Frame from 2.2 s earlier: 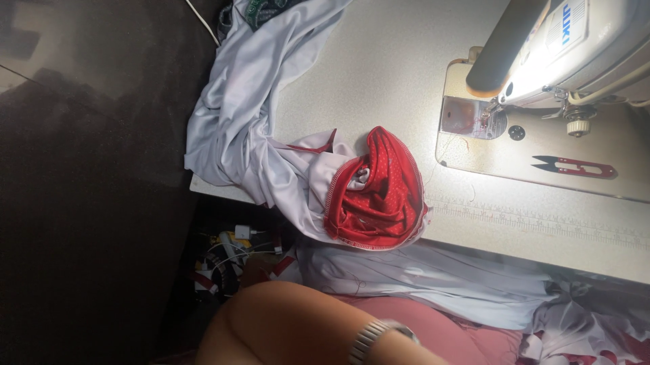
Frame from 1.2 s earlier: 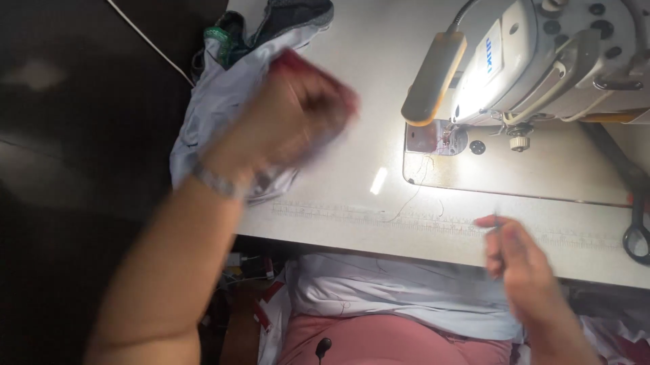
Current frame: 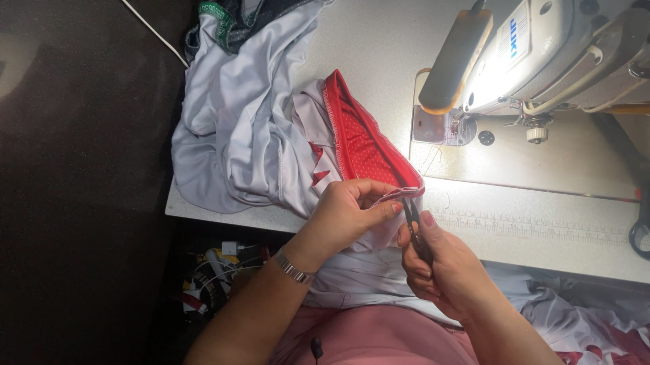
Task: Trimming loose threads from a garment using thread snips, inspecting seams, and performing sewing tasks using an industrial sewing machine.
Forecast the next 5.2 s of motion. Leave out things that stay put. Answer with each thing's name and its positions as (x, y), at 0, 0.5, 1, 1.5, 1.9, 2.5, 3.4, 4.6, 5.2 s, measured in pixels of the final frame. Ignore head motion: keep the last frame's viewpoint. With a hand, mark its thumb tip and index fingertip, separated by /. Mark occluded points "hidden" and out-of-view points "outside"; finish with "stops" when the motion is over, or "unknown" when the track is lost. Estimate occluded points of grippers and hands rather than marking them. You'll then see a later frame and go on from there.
pale lavender jersey with red collar: (345, 157) (347, 159) (346, 159) (346, 159) (346, 159) (349, 161) (308, 189) (303, 201) (269, 131)
red thread snips: (416, 231) (416, 231) (417, 232) (415, 231) (415, 231) (442, 207) (594, 209) stops
left hand: (399, 206)/(402, 194) (398, 205)/(400, 197) (396, 209)/(402, 200) (394, 208)/(399, 200) (390, 208)/(395, 201) (391, 212)/(393, 207) (264, 222)/(250, 210) (234, 187)/(244, 178) (398, 90)/(388, 89)
right hand: (424, 211)/(399, 243) (425, 210)/(400, 241) (421, 209)/(405, 244) (422, 210)/(405, 245) (418, 211)/(409, 247) (407, 203)/(408, 203) (372, 164)/(364, 146) (406, 149)/(404, 160) (354, 222)/(359, 230)

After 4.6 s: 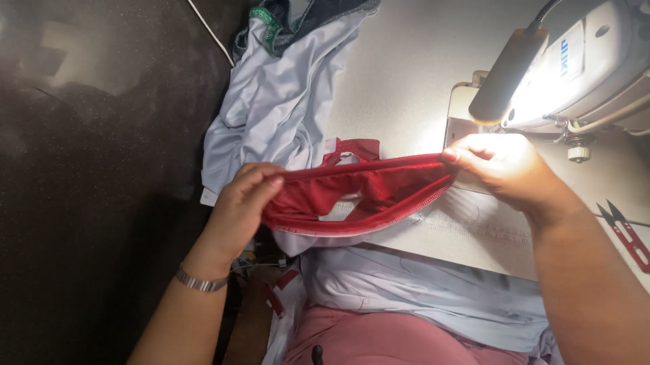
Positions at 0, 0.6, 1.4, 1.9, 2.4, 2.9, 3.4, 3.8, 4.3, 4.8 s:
pale lavender jersey with red collar: (340, 198) (308, 131) (311, 137) (316, 148) (318, 153) (316, 152) (326, 149) (345, 148) (352, 143) (352, 142)
left hand: (274, 179)/(282, 172) (436, 100)/(425, 98) (382, 128)/(392, 113) (412, 166)/(415, 156) (431, 193)/(439, 183) (424, 189)/(425, 179) (438, 185)/(443, 158) (481, 153)/(487, 123) (499, 148)/(474, 109) (494, 148)/(477, 120)
right hand: (442, 156)/(439, 167) (383, 224)/(387, 232) (579, 160)/(581, 173) (419, 228)/(408, 205) (431, 232)/(428, 214) (430, 223)/(431, 200) (444, 214)/(450, 192) (491, 173)/(496, 168) (493, 163)/(500, 155) (491, 160)/(499, 150)

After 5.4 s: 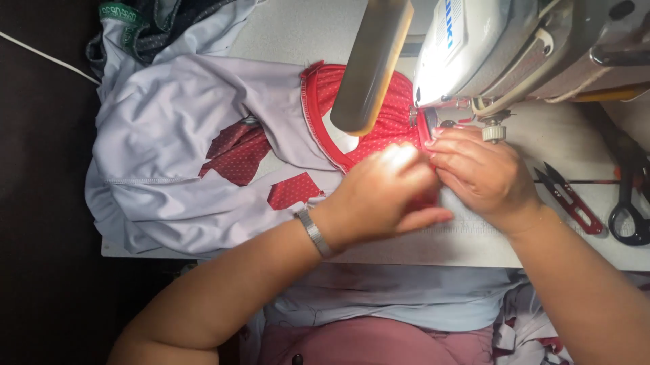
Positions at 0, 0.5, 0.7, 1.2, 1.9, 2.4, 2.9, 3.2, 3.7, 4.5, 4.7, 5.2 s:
left hand: (446, 213)/(421, 186) (415, 205)/(412, 158) (415, 204)/(410, 159) (416, 207)/(408, 157) (395, 189)/(384, 217) (418, 235)/(418, 166) (419, 229)/(412, 171) (418, 222)/(412, 166) (411, 186)/(407, 186) (424, 224)/(408, 173) (426, 218)/(407, 170) (411, 180)/(404, 188)
right hand: (433, 161)/(429, 156) (422, 170)/(423, 169) (422, 167)/(423, 168) (420, 161)/(422, 162) (444, 219)/(435, 198) (428, 193)/(426, 188) (421, 184)/(423, 181) (421, 177)/(421, 176) (426, 166)/(422, 164) (428, 180)/(424, 182) (427, 176)/(422, 177) (427, 164)/(421, 160)

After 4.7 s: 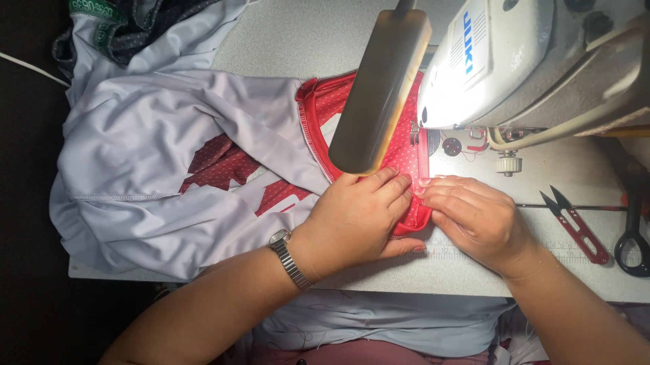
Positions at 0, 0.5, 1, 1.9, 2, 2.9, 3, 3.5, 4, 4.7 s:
left hand: (427, 248)/(407, 194) (412, 207)/(404, 216) (403, 208)/(412, 197) (406, 215)/(411, 180) (404, 210)/(410, 184) (414, 240)/(413, 196) (413, 237)/(413, 193) (408, 226)/(410, 177) (428, 235)/(426, 201) (395, 194)/(412, 191)
right hand: (430, 203)/(424, 203) (429, 189)/(422, 185) (420, 224)/(426, 217) (420, 194)/(423, 194) (420, 190)/(421, 189) (422, 210)/(423, 203) (422, 208)/(424, 201) (422, 189)/(422, 185) (429, 198)/(428, 195) (425, 211)/(425, 208)

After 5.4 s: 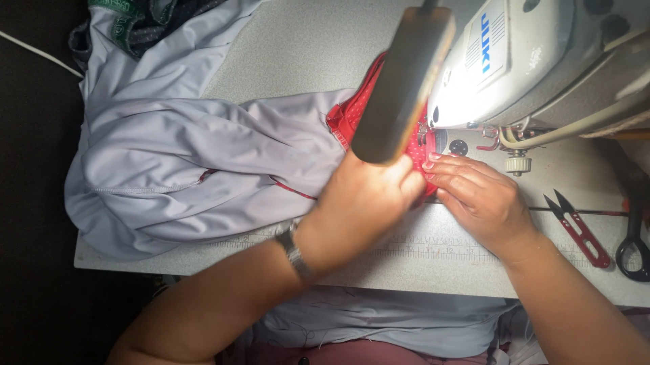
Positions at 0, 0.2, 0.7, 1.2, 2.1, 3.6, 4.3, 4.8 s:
pale lavender jersey with red collar: (259, 160) (264, 167) (265, 166) (265, 162) (266, 165) (271, 163) (274, 160) (277, 161)
left hand: (403, 181)/(404, 190) (434, 213)/(431, 203) (412, 210)/(410, 202) (411, 219)/(407, 192) (410, 198)/(415, 205) (404, 204)/(418, 173) (413, 175)/(421, 145) (422, 204)/(421, 196)
right hand: (432, 183)/(430, 176) (440, 195)/(437, 187) (438, 208)/(437, 207) (437, 194)/(433, 192) (440, 169)/(430, 163) (431, 188)/(433, 187) (428, 171)/(426, 168) (426, 175)/(426, 174)

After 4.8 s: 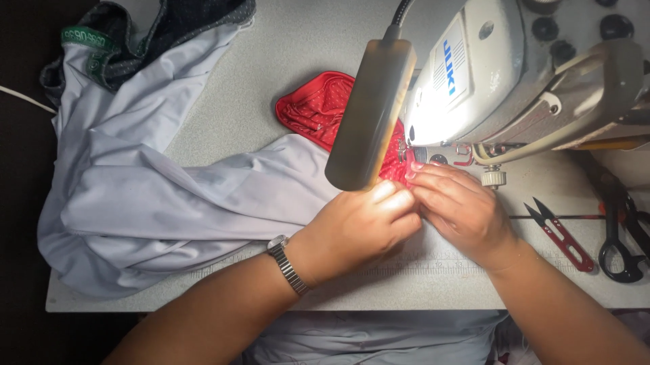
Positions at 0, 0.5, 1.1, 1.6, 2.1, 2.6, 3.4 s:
pale lavender jersey with red collar: (259, 191) (260, 192) (258, 190) (260, 196) (258, 195) (250, 190) (265, 204)
left hand: (407, 226)/(406, 217) (407, 245)/(404, 194) (406, 228)/(402, 178) (411, 241)/(408, 210) (403, 243)/(402, 196) (387, 188)/(397, 140) (391, 254)/(401, 210)
right hand: (409, 196)/(409, 196) (412, 217)/(411, 214) (412, 199)/(410, 198) (406, 219)/(411, 216) (412, 212)/(413, 211) (413, 195)/(410, 191) (416, 225)/(416, 218)

